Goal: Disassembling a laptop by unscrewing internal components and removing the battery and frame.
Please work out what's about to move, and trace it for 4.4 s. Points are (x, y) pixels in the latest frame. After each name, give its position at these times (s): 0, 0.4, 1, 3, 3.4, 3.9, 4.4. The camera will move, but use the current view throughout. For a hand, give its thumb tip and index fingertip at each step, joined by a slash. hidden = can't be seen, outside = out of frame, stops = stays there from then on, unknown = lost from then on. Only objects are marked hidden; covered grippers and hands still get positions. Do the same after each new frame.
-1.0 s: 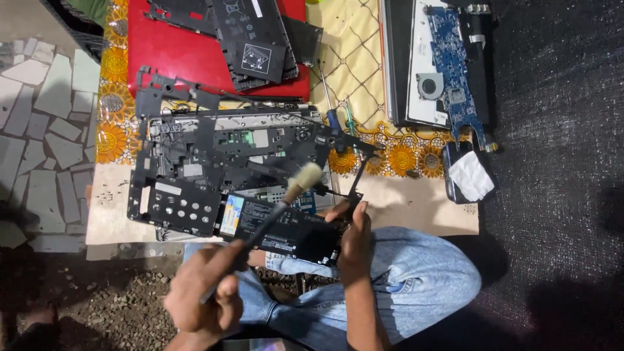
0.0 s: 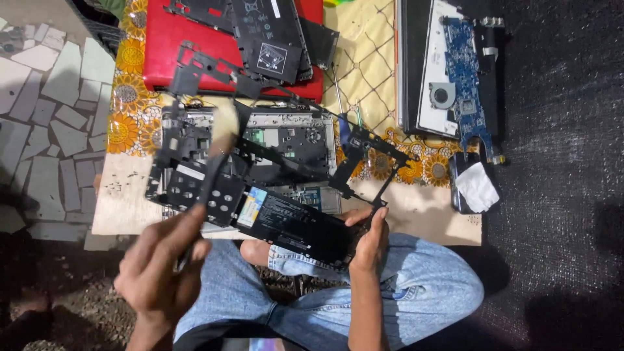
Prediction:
black-handled paintbrush: (210, 180) (215, 253) (221, 216) (248, 200) (303, 228) (301, 250) (228, 233)
black laptop inner frame with battery: (273, 171) (289, 168) (298, 160) (293, 147) (295, 145) (296, 147) (261, 57)
left hand: (189, 242)/(184, 213) (200, 270)/(203, 241) (183, 243)/(199, 226) (234, 259)/(242, 237) (280, 283)/(291, 258) (266, 290)/(278, 259) (175, 267)/(194, 248)
right hand: (388, 210)/(350, 223) (394, 207)/(356, 220) (402, 210)/(365, 220) (367, 210)/(358, 212) (374, 225)/(372, 210) (382, 213)/(372, 202) (344, 78)/(338, 78)

